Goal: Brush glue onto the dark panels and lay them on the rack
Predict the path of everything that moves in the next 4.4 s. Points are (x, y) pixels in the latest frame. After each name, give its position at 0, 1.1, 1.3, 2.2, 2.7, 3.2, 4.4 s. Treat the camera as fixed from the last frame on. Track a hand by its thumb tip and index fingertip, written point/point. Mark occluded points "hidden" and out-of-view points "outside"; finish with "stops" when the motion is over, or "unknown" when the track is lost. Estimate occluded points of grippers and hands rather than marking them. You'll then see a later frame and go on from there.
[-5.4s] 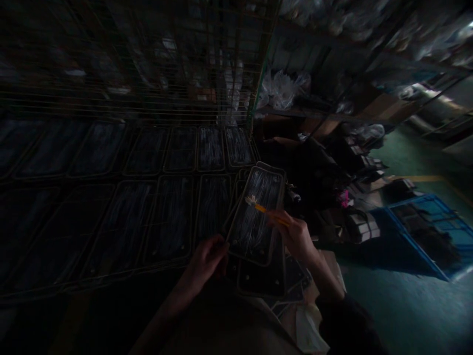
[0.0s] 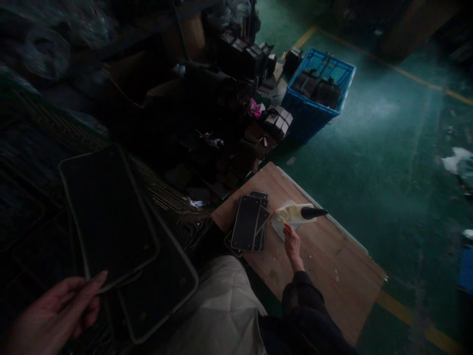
orange-handled glue brush: (286, 226) (287, 228) (287, 236) (266, 205) (16, 189) (44, 191) outside
dark rectangular panel: hidden (110, 217) (111, 219) (101, 232) (86, 246) (83, 246) (70, 254)
right hand: (285, 228)/(284, 225) (293, 224)/(291, 223) (293, 228)/(292, 227) (274, 218)/(273, 212) (42, 201)/(35, 189) (69, 198)/(52, 193) outside

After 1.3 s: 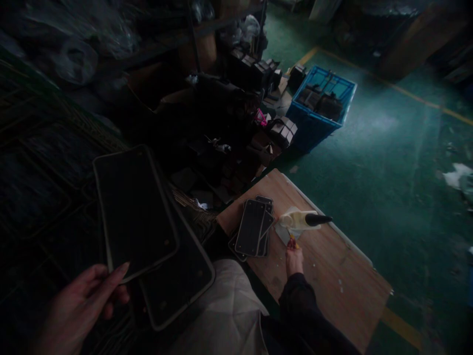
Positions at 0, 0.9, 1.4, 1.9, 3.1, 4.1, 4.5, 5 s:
orange-handled glue brush: (292, 242) (274, 208) (85, 176) (97, 180) (44, 178) (96, 191) (97, 215) (132, 272)
dark rectangular panel: (135, 212) (131, 221) (119, 233) (117, 233) (106, 239) (110, 237) (113, 236) (117, 236)
left hand: (131, 268)/(118, 279) (116, 277)/(114, 287) (107, 288)/(116, 294) (104, 290)/(117, 292) (94, 297)/(111, 293) (96, 298)/(110, 294) (98, 298)/(113, 291) (101, 296)/(114, 293)
right hand: (299, 234)/(297, 233) (282, 221)/(281, 216) (106, 186)/(99, 176) (117, 187)/(103, 182) (49, 177)/(59, 171) (104, 189)/(110, 183) (112, 216)/(107, 212) (155, 271)/(147, 265)

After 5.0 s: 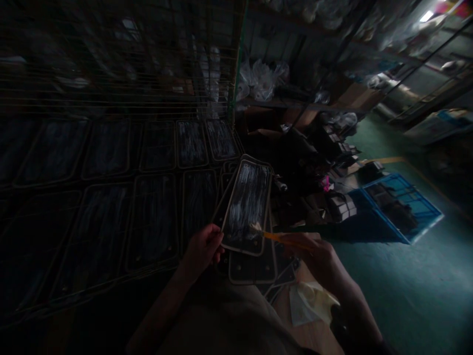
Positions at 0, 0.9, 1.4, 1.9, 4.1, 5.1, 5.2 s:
orange-handled glue brush: (271, 236) (275, 179) (279, 215) (270, 215) hidden (270, 218) (273, 206)
dark rectangular panel: (247, 206) (249, 208) (249, 206) (250, 207) outside hidden hidden
right hand: (294, 245)/(282, 238) (289, 180)/(281, 177) (295, 215)/(284, 210) (285, 221)/(277, 215) unknown

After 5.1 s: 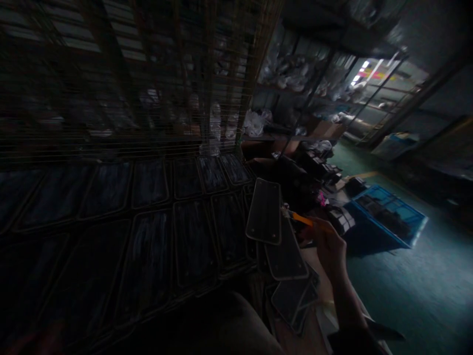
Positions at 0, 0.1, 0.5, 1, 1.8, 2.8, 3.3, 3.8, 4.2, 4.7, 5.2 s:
orange-handled glue brush: (299, 217) (298, 209) (288, 187) (285, 188) (296, 188) (295, 191) (285, 194) (285, 216) (294, 247) (281, 200) (279, 214)
dark rectangular panel: (265, 211) (265, 211) (270, 209) (272, 212) (277, 204) (277, 217) (272, 220) stops
right hand: (314, 224)/(309, 218) (310, 215)/(304, 209) (293, 191)/(288, 187) (294, 195)/(288, 191) (293, 201)/(289, 193) (296, 200)/(292, 193) (291, 202)/(287, 197) (295, 224)/(287, 221) (310, 251)/(299, 248) (292, 196)/(286, 197) (288, 218)/(281, 217)

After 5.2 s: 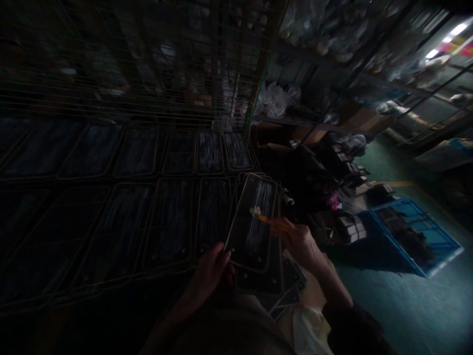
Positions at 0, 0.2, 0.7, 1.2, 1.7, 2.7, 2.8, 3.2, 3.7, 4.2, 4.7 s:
orange-handled glue brush: (267, 219) (273, 222) (254, 212) (263, 229) (261, 214) (285, 214) (289, 206) (281, 185) (277, 187) (264, 242) (291, 212)
right hand: (277, 227)/(269, 222) (286, 224)/(276, 220) (264, 220)/(257, 215) (283, 225)/(275, 224) (273, 217)/(266, 213) (303, 219)/(295, 215) (304, 211)/(297, 207) (293, 186)/(286, 184) (284, 194)/(278, 190) (279, 253)/(271, 247) (305, 224)/(298, 217)

